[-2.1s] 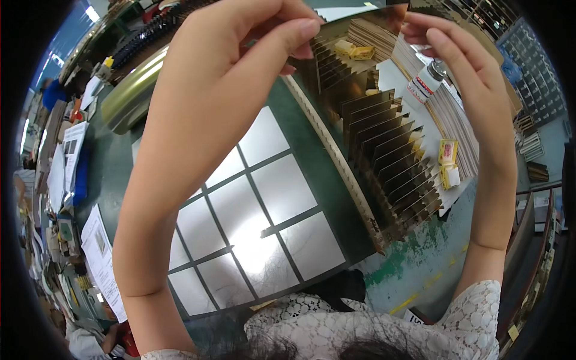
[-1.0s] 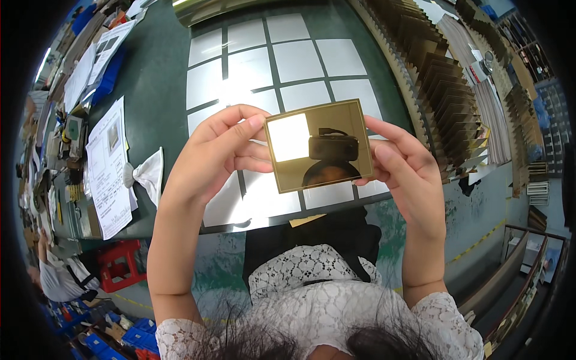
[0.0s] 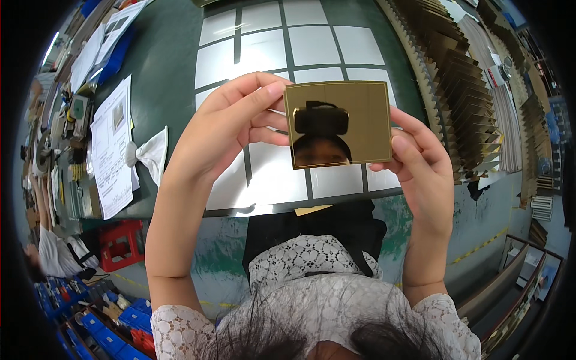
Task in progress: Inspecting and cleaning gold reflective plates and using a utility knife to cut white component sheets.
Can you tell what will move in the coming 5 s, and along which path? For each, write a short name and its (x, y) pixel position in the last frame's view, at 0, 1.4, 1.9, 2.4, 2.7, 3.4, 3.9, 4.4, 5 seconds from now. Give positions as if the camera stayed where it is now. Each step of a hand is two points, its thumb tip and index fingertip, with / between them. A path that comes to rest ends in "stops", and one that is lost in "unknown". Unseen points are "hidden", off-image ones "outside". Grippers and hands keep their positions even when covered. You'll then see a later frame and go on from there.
gold reflective plate: (339, 124) (344, 124) (342, 134) (344, 136) (335, 136) (346, 169) (347, 168) (349, 170) (344, 175)
left hand: (274, 81)/(292, 89) (273, 89)/(299, 90) (272, 96)/(300, 100) (277, 98)/(302, 99) (270, 103)/(289, 108) (304, 206)/(313, 170) (305, 206)/(313, 169) (309, 209)/(316, 172) (307, 200)/(318, 172)
right hand: (403, 138)/(385, 111) (404, 136)/(390, 110) (403, 141)/(389, 113) (407, 143)/(390, 116) (408, 139)/(386, 113) (401, 138)/(383, 112) (401, 140)/(383, 112) (400, 141)/(384, 115) (392, 145)/(371, 129)

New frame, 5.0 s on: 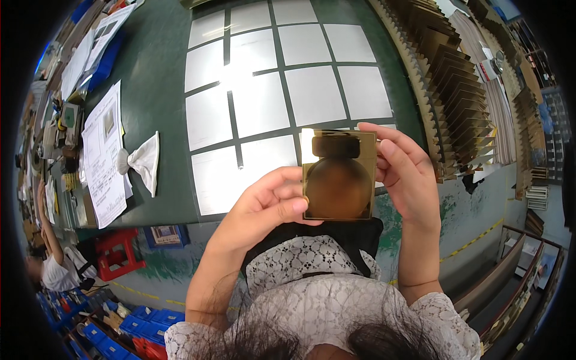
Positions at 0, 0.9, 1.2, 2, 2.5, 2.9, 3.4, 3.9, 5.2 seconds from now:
gold reflective plate: (338, 175) (273, 164) (276, 164) (124, 224) (124, 233) (126, 228) (139, 212) (187, 155) (347, 122)
white cloth polishing pad: (141, 162) (141, 162) (141, 162) (141, 162) (139, 160) (143, 155) (181, 151) (519, 89) (418, 107)
left hand: (303, 201)/(312, 173) (274, 204)/(246, 124) (275, 201)/(254, 130) (149, 238)/(99, 217) (148, 247)/(102, 227) (148, 242)/(104, 221) (162, 233)/(115, 203) (200, 190)/(159, 126) (335, 165)/(353, 81)
right hand: (386, 144)/(365, 127) (323, 174)/(305, 158) (328, 173)/(308, 156) (168, 155)/(159, 140) (140, 167)/(138, 150) (142, 156)/(140, 146) (170, 153)/(171, 127) (521, 79)/(516, 85) (413, 112)/(428, 97)

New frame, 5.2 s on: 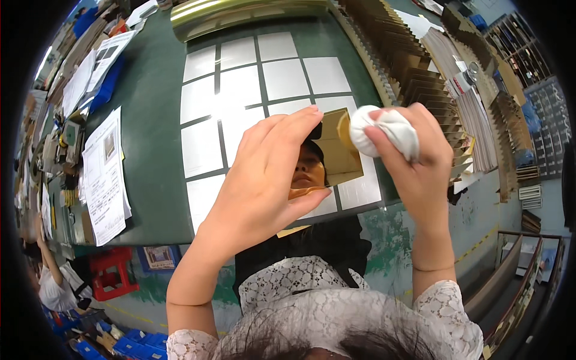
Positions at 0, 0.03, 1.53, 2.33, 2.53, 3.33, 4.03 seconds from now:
gold reflective plate: (320, 151) (321, 153) (270, 58) (377, 154) (372, 154) (368, 156) (364, 166)
white cloth polishing pad: (383, 132) (378, 132) (375, 174) (444, 196) (437, 197) (424, 197) (403, 187)
left hand: (313, 189)/(322, 116) (315, 190)/(324, 117) (285, 77)/(258, 42) (360, 187)/(384, 126) (357, 187)/(377, 123) (353, 187)/(377, 126) (349, 196)/(377, 142)
right hand: (377, 137)/(391, 122) (371, 133)/(385, 119) (372, 164)/(380, 154) (435, 190)/(445, 183) (427, 191)/(438, 184) (412, 193)/(425, 184) (390, 184)/(407, 175)

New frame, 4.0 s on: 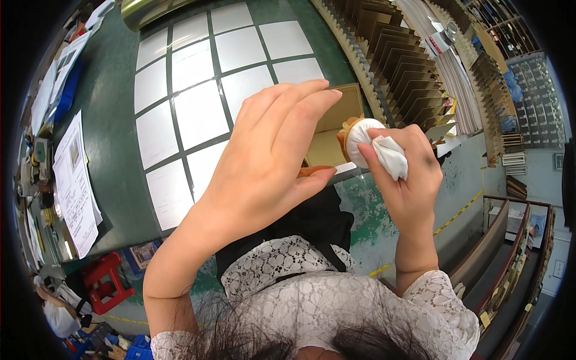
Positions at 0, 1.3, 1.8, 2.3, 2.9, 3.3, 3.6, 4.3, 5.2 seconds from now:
gold reflective plate: (326, 128) (295, 139) (279, 129) (233, 127) (240, 125) (237, 133) (234, 128) (240, 117) (251, 128)
white cloth polishing pad: (375, 148) (375, 72) (378, 81) (351, 93) (315, 132) (295, 139) (302, 145) (337, 149) (362, 127)
left hand: (314, 166)/(338, 97) (285, 182)/(284, 100) (274, 173)/(264, 91) (240, 167)/(209, 91) (248, 165)/(224, 87) (252, 162)/(226, 88) (248, 158)/(221, 87) (244, 157)/(220, 82) (252, 169)/(237, 95)
right hand: (361, 147)/(380, 134) (365, 64)/(378, 59) (369, 79)/(380, 70) (342, 92)/(357, 86) (311, 134)/(317, 115) (291, 143)/(295, 125) (299, 149)/(305, 133) (334, 152)/(338, 136) (354, 123)/(367, 121)

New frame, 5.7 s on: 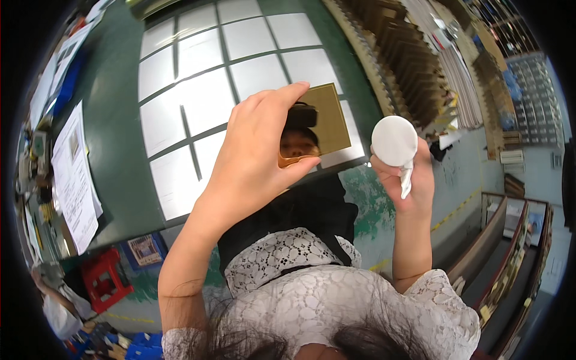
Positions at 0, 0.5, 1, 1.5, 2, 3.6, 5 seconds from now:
gold reflective plate: (308, 121) (350, 137) (346, 139) (343, 138) (329, 136) (322, 137) (322, 139)
white cloth polishing pad: (396, 148) (454, 179) (461, 123) (470, 124) (420, 178) (363, 151) (382, 106)
left hand: (305, 156)/(307, 89) (342, 166)/(360, 114) (337, 165)/(353, 113) (338, 165)/(352, 114) (319, 165)/(334, 109) (320, 169)/(326, 117) (322, 169)/(322, 107)
right hand: (412, 131)/(397, 133) (465, 175)/(455, 166) (463, 114)/(466, 123) (469, 116)/(469, 120) (408, 181)/(418, 172) (356, 147)/(367, 143) (399, 82)/(389, 96)

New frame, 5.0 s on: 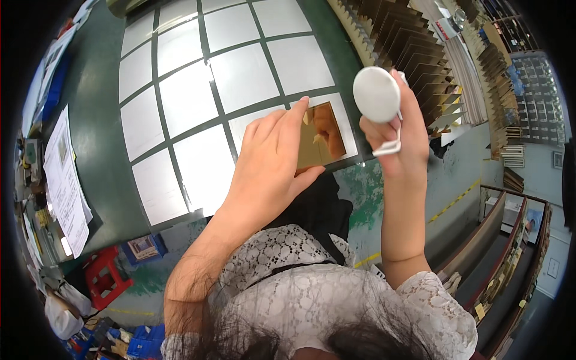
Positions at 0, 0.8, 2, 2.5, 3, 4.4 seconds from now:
gold reflective plate: (311, 137) (283, 117) (269, 139) (254, 127) (239, 128) (228, 128)
white cloth polishing pad: (379, 102) (363, 144) (364, 75) (355, 75) (351, 92) (351, 92)
left hand: (311, 169)/(310, 101) (287, 158)/(264, 72) (276, 179)/(252, 97) (261, 172)/(227, 89) (252, 169)/(216, 88) (174, 149)/(191, 125)
right hand: (399, 75)/(387, 91) (352, 145)/(366, 126) (363, 74)/(371, 63) (352, 102)/(353, 78) (344, 119)/(328, 107) (304, 128)/(279, 115)

